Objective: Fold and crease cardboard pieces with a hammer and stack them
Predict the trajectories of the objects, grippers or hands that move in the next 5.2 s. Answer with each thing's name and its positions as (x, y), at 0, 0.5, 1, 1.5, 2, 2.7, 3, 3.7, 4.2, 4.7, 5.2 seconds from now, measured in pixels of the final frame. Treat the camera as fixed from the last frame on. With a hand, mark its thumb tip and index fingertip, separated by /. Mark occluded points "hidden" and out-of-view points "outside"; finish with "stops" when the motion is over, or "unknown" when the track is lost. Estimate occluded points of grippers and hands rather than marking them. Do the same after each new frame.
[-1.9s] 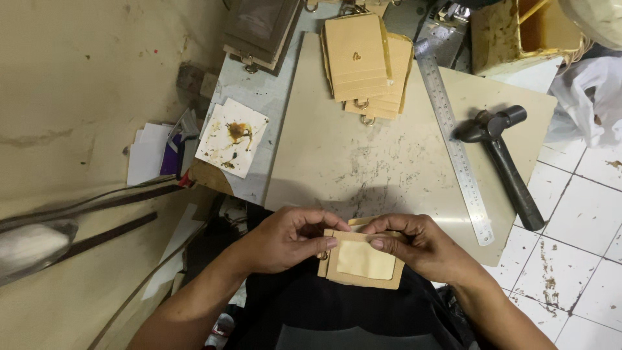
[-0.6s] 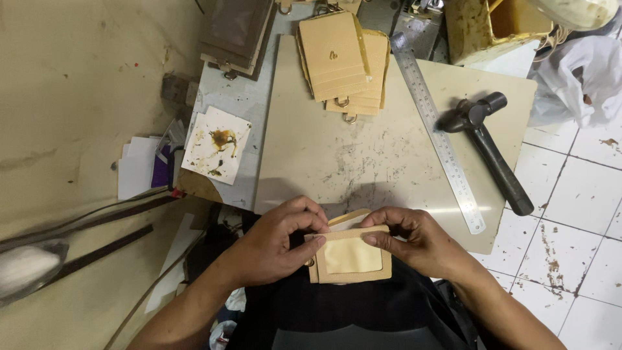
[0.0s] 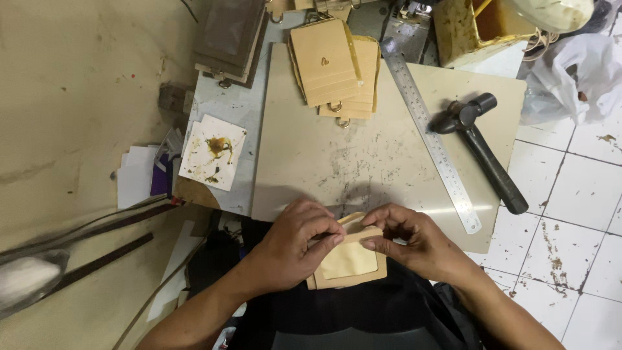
tan card holder with clear window and metal ring: (348, 258) (352, 260) (355, 261) (359, 260) (354, 259) (351, 247) (346, 246) (348, 252) (358, 185) (387, 205) (437, 230)
left hand: (343, 237)/(341, 236) (344, 239)/(355, 236) (356, 241)/(356, 239) (359, 241)/(349, 239) (329, 244)/(327, 249) (324, 237)/(321, 223) (326, 235)/(320, 223) (332, 231)/(332, 223) (311, 184)/(314, 182) (374, 199)/(367, 130) (420, 209)/(421, 159)
right hand: (367, 244)/(364, 226) (371, 244)/(368, 241) (368, 242)/(362, 242) (367, 239)/(366, 246) (358, 236)/(358, 244) (355, 226)/(340, 218) (345, 228)/(329, 222) (338, 229)/(338, 232) (382, 202)/(388, 155) (397, 219)/(397, 186) (459, 223)/(459, 177)

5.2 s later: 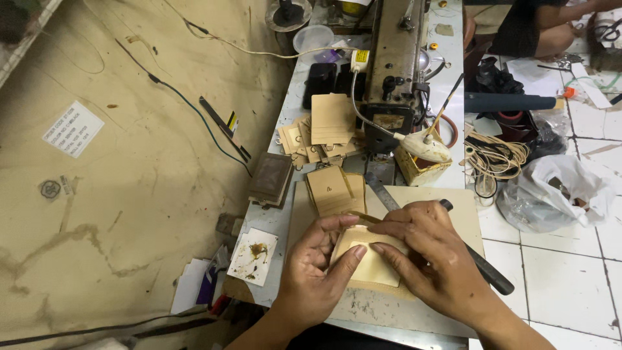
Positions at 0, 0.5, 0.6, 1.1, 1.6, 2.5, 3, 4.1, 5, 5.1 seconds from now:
tan card holder with clear window and metal ring: (371, 258) (378, 260) (376, 260) (372, 253) (373, 256) (355, 237) (369, 340) (356, 342) stops
left hand: (362, 249)/(357, 223) (365, 248)/(362, 231) (366, 247)/(363, 233) (351, 236)/(348, 229) (355, 236)/(352, 227) (353, 232)/(355, 204) (359, 339)/(366, 300) (357, 327)/(378, 315) (361, 324)/(376, 319) (361, 325)/(374, 321)
right hand: (378, 251)/(372, 227) (378, 245)/(371, 237) (378, 246)/(370, 241) (384, 246)/(384, 225) (391, 244)/(382, 234) (393, 245)/(388, 219) (375, 332)/(365, 320) (391, 337)/(388, 317) (387, 330)/(378, 313) (384, 325)/(378, 318)

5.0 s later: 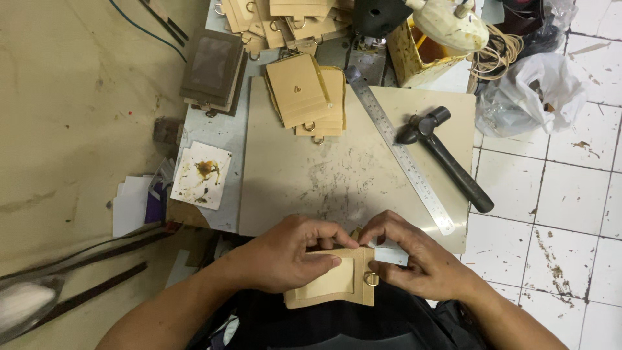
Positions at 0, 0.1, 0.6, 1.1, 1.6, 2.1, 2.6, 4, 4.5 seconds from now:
tan card holder with clear window and metal ring: (331, 278) (332, 279) (332, 278) (333, 280) (333, 223) (306, 158) (308, 160) (337, 181) (344, 185)
left hand: (340, 260)/(357, 253) (340, 261)/(355, 255) (340, 259)/(352, 253) (345, 259)/(351, 261) (332, 201)/(332, 176) (311, 167)/(302, 124) (308, 168)/(302, 129) (343, 190)/(341, 147) (314, 171)/(301, 124)
right hand: (369, 264)/(360, 246) (369, 263)/(361, 254) (369, 263)/(355, 248) (358, 261)/(357, 258) (371, 211)/(370, 219) (371, 178)/(377, 152) (388, 172)/(377, 152) (374, 168)/(367, 164) (386, 154)/(380, 176)

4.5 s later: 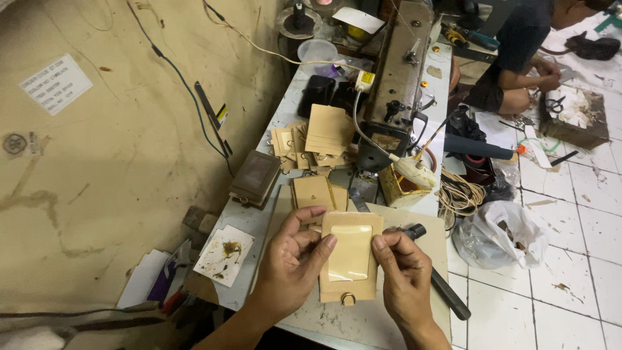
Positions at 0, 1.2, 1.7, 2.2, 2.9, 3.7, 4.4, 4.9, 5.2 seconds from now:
tan card holder with clear window and metal ring: (350, 256) (354, 285) (351, 287) (346, 280) (347, 289) (344, 283) stops
left hand: (333, 240)/(327, 212) (349, 261)/(351, 251) (350, 259)/(353, 252) (339, 255)/(337, 245) (348, 263)/(351, 253) (354, 261)/(354, 254) (350, 262)/(352, 255) stops
right hand: (378, 239)/(374, 255) (365, 260)/(359, 254) (363, 262)/(357, 256) (368, 262)/(370, 246) (369, 261)/(366, 255) (362, 261)/(358, 260) (360, 260)/(356, 260) (359, 260)/(357, 264) (359, 262)/(356, 257)

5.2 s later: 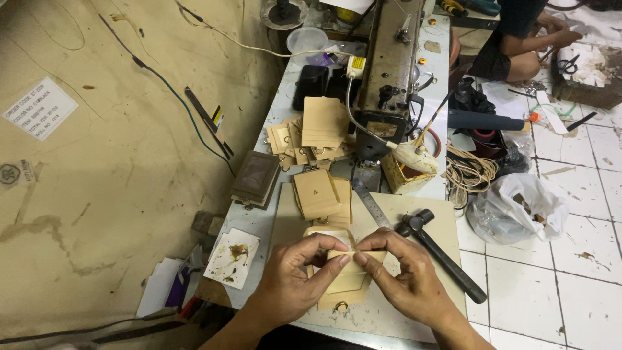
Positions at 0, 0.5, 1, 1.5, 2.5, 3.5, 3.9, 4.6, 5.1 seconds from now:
tan card holder with clear window and metal ring: (346, 276) (345, 275) (346, 278) (343, 277) (342, 273) (316, 260) (323, 266) stops
left hand: (347, 260)/(347, 253) (345, 257)/(347, 247) (347, 259)/(348, 253) (344, 259)/(345, 247) (342, 278)/(330, 270) (298, 273)/(303, 259) (320, 295)/(318, 290) (310, 286)/(308, 276) (320, 284)/(320, 281)
right hand: (359, 258)/(356, 252) (358, 255)/(353, 248) (356, 259)/(353, 259) (353, 259)/(351, 260) (361, 258)/(358, 259) (349, 277)/(342, 268) (355, 282)/(343, 270) (351, 285)/(345, 273) (347, 294)/(345, 281)

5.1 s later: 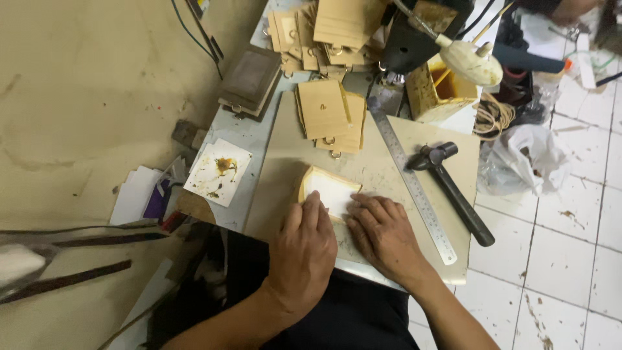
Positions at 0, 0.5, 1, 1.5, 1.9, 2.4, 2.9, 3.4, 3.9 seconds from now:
left hand: (323, 210)/(322, 206) (324, 227)/(327, 196) (323, 205)/(320, 170) (336, 224)/(351, 208) (328, 225)/(351, 208) (335, 229)/(348, 206) (332, 231)/(340, 225) (342, 221)/(343, 222) (342, 217)/(344, 221)
right hand: (349, 224)/(349, 210) (346, 246)/(352, 222) (349, 240)/(358, 219) (348, 245)/(356, 220) (345, 235)/(349, 232) (350, 235)/(351, 232) (354, 235)/(356, 231) stops

